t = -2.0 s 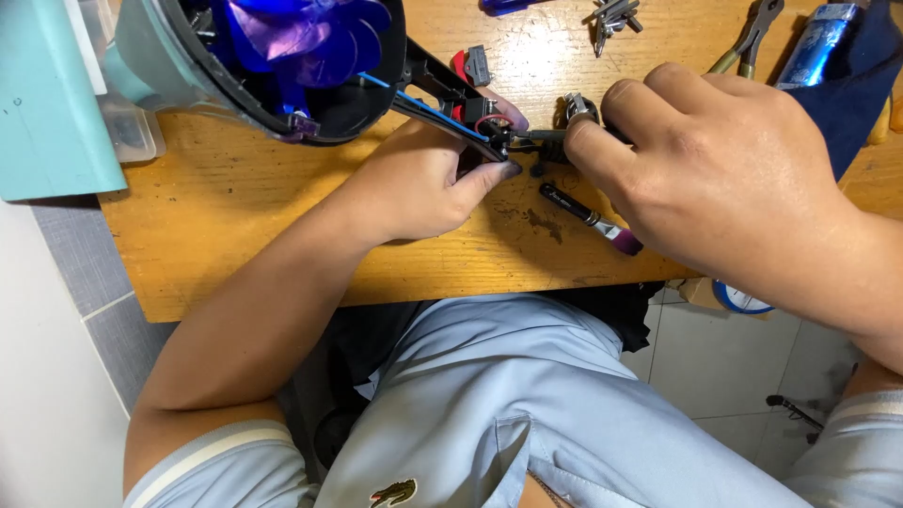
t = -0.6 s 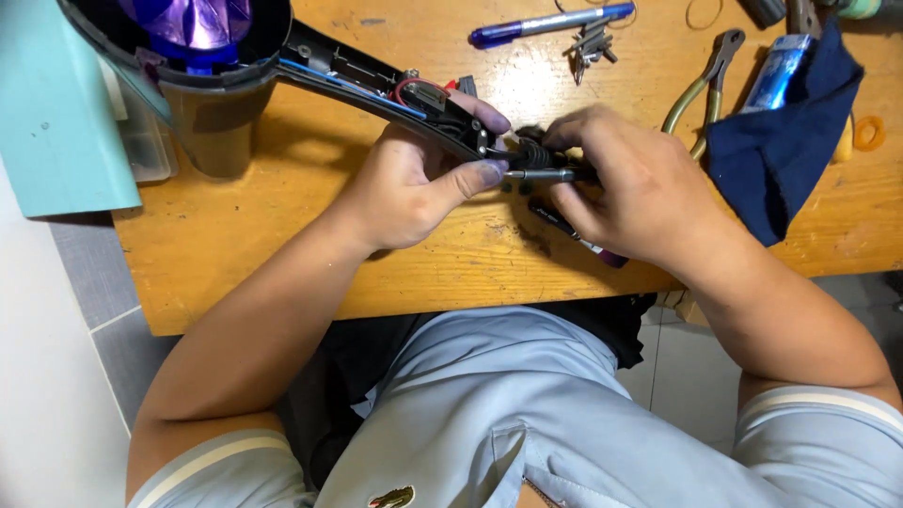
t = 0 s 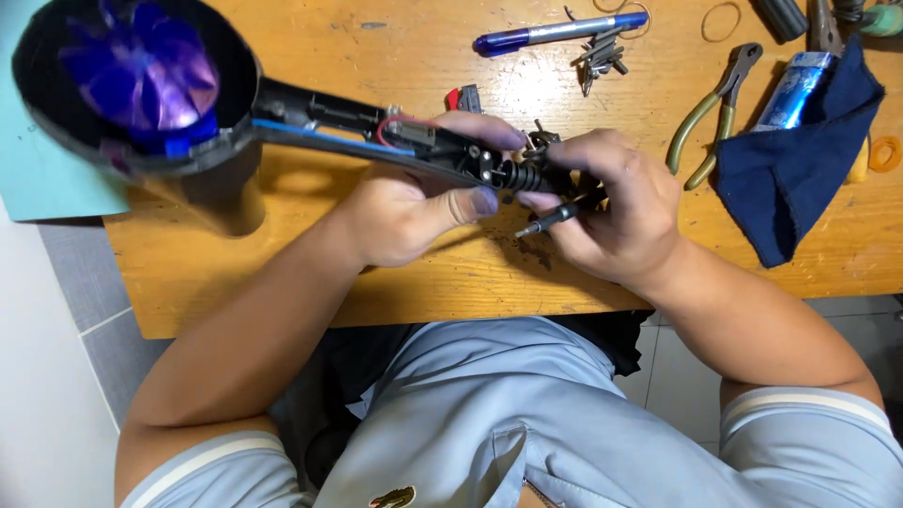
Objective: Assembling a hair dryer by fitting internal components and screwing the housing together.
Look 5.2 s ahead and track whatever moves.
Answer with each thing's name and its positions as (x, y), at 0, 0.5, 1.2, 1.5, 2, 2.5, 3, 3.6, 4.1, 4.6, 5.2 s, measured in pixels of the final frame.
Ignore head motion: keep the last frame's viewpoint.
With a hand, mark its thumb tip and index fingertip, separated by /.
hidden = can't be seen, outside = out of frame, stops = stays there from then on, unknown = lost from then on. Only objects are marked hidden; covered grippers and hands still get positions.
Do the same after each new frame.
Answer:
black hair dryer body with purple fan and cord: (240, 120) (251, 156) (271, 136) (262, 138) (253, 159) (257, 188) (277, 248) (278, 216) (293, 275) (281, 295) (305, 170)
slim gray screwdriver: (562, 214) (574, 207) (609, 166) (599, 167) (606, 175) (601, 179) (577, 198) (577, 218) (580, 302) (577, 300) (663, 231)
left hand: (496, 197)/(514, 141) (504, 206)/(523, 156) (510, 201)/(526, 156) (512, 206)/(529, 150) (512, 208)/(531, 154) (513, 222)/(537, 165) (520, 216)/(484, 163) (525, 218)/(510, 159) (510, 265)/(491, 231) (514, 277)/(498, 245) (520, 194)/(483, 137)
right hand: (530, 193)/(560, 154) (541, 196)/(545, 170) (538, 194)/(569, 154) (538, 196)/(567, 163) (532, 203)/(570, 181) (533, 214)/(565, 184) (539, 198)/(551, 183) (550, 203)/(571, 189) (547, 260)/(546, 243) (553, 262)/(549, 251) (597, 194)/(588, 158)

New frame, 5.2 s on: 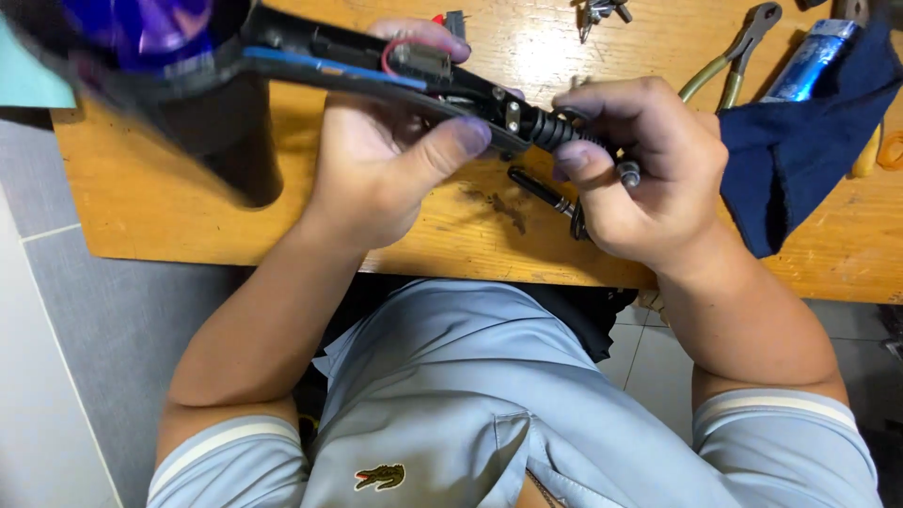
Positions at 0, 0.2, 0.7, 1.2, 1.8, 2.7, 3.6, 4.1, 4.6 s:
black hair dryer body with purple fan and cord: (240, 63) (262, 35) (286, 23) (279, 13) outside outside (229, 9) (298, 15) (329, 74)
slim gray screwdriver: (626, 171) (635, 172) (601, 162) (623, 174) (606, 213) (575, 45) stops
red and black rocker switch: (450, 23) (450, 23) (450, 23) (450, 23) (450, 23) (450, 23) (451, 20) (510, 11) outside
makeup brush with purple bristles: (559, 202) (559, 202) (559, 202) (559, 202) (559, 202) (547, 257) hidden hidden hidden
left hand: (483, 125)/(448, 53) (488, 87)/(478, 42) (501, 67)/(480, 29) (505, 69)/(488, 38) (506, 95)/(503, 45) (412, 131)/(382, 34) (318, 125)/(382, 103) (409, 156)/(436, 110) (419, 228)/(399, 104)
right hand: (571, 140)/(569, 104) (582, 135)/(599, 62) (562, 120)/(584, 82) (567, 131)/(584, 109) (572, 178)/(567, 116) (507, 282)/(544, 209) (456, 30)/outside (493, 41)/outside outside

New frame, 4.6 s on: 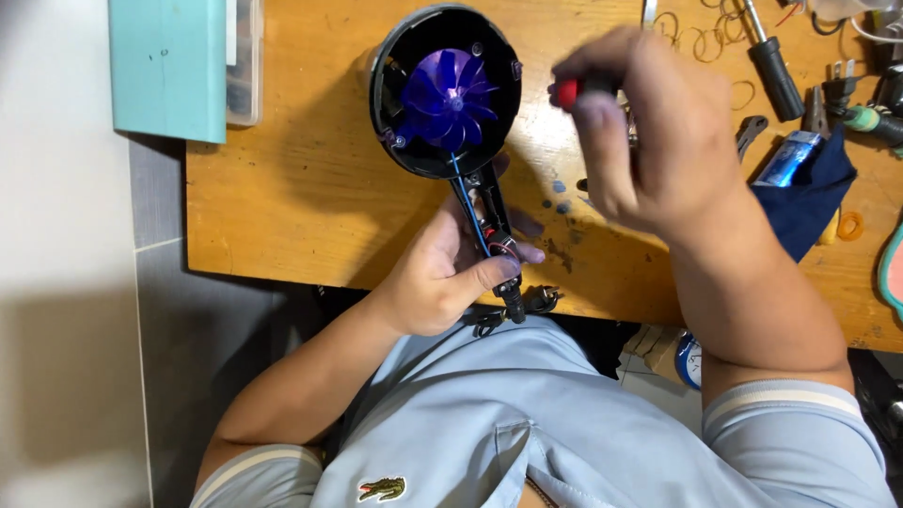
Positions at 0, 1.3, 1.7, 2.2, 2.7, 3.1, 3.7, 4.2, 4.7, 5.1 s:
black hair dryer body with purple fan and cord: (454, 141) (493, 135) (513, 130) (461, 99) (447, 103) (462, 108) (476, 120) (499, 99) (637, 105) (600, 103)
red and black rocker switch: (581, 92) hidden hidden hidden hidden (578, 152) (622, 189) (623, 180) (629, 189) (635, 197)
left hand: (513, 261)/(499, 166) (518, 257)/(541, 182) (535, 253)/(552, 184) (499, 228)/(499, 148) (502, 226)/(504, 155) (527, 218)/(521, 137) (542, 229)/(528, 143) (563, 209)/(545, 144) (565, 201)/(493, 118) (578, 234)/(591, 173)
right hand: (594, 91)/(567, 72) (532, 233)/(537, 217) (545, 234)/(542, 212) outside unknown

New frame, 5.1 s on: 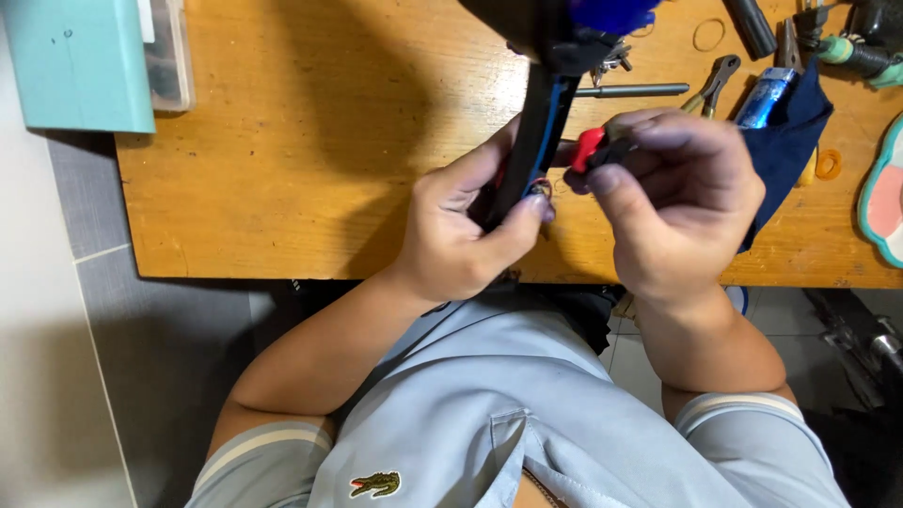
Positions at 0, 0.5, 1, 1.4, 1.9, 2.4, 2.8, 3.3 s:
black hair dryer body with purple fan and cord: (553, 49) (569, 72) (569, 75) (568, 83) (572, 89) (574, 91) (579, 96) (571, 94)
red and black rocker switch: (598, 150) (563, 147) (553, 146) (555, 152) (555, 156) stops
left hand: (544, 198)/(551, 130) (538, 216)/(542, 126) (532, 215)/(526, 110) (534, 219)/(526, 117) (535, 220)/(530, 120) (534, 223)/(531, 122) (535, 228)/(530, 120) (529, 223)/(522, 116)
right hand: (602, 170)/(650, 135) (570, 180)/(570, 133) (559, 161)/(562, 136) (568, 151)/(556, 133) (565, 158)/(564, 137) (565, 184)/(567, 139) (558, 186)/(573, 150) (548, 184)/(569, 139)

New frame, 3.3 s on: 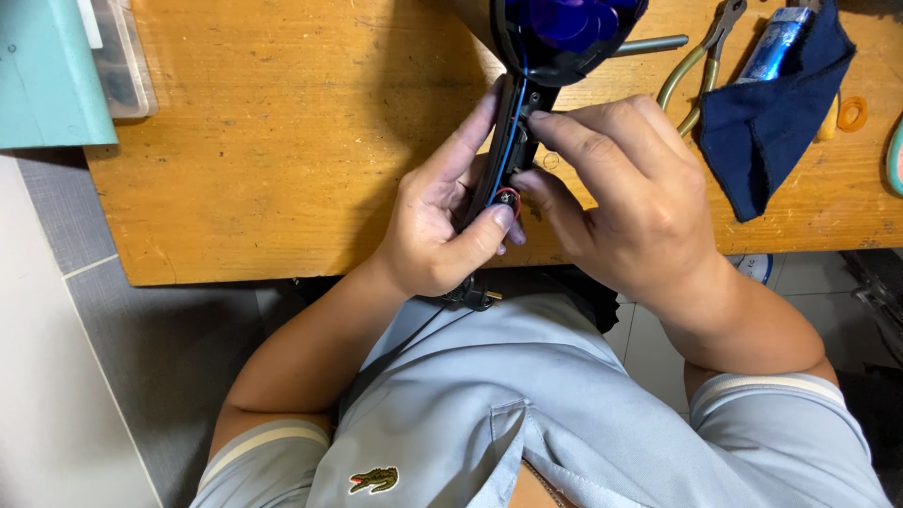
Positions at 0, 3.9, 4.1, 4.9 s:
black hair dryer body with purple fan and cord: (543, 63) (504, 58) (502, 56) (486, 60)
red and black rocker switch: (523, 141) (506, 120) (509, 125) (511, 146)
left hand: (508, 210)/(492, 93) (532, 160)/(535, 122) (536, 164)/(536, 131) (546, 187)/(550, 153)

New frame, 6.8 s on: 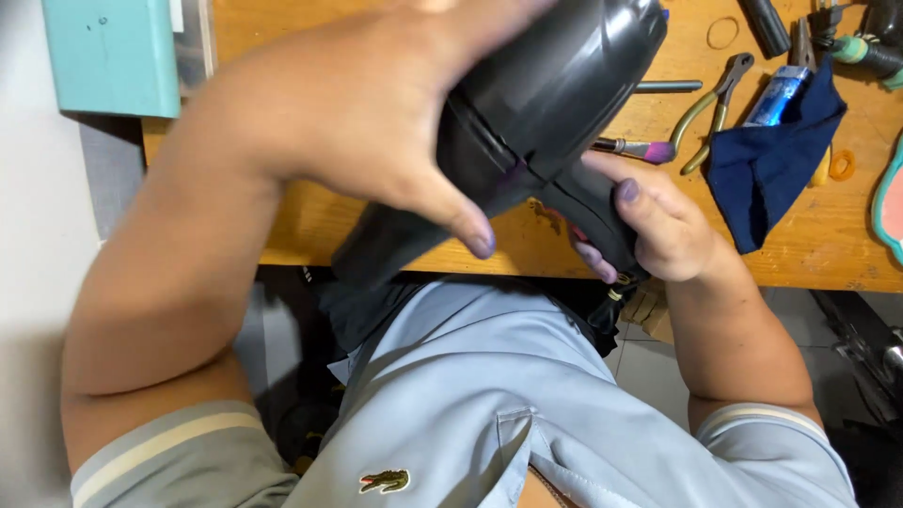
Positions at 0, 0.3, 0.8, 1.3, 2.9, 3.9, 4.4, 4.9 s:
black hair dryer body with purple fan and cord: (473, 176) (481, 185) (508, 178) (523, 193) (578, 188) (528, 130) (490, 38) (374, 60)
black hair dryer rear housing cover: (564, 85) (568, 93) (583, 104) (618, 126) (621, 161) (576, 3) outside outside
red and black rocker switch: hidden hidden hidden hidden hidden (607, 154) (585, 122) hidden
left hand: (475, 259)/outside (514, 215)/outside (543, 216)/(637, 18) (569, 231)/(687, 74) (603, 267)/(611, 74) (609, 29)/(591, 12) (442, 150)/(493, 120) (546, 94)/(529, 104)
right hand: (621, 188)/(541, 170) (632, 186)/(563, 161) (659, 199)/(586, 159) (653, 224)/(621, 199) unknown

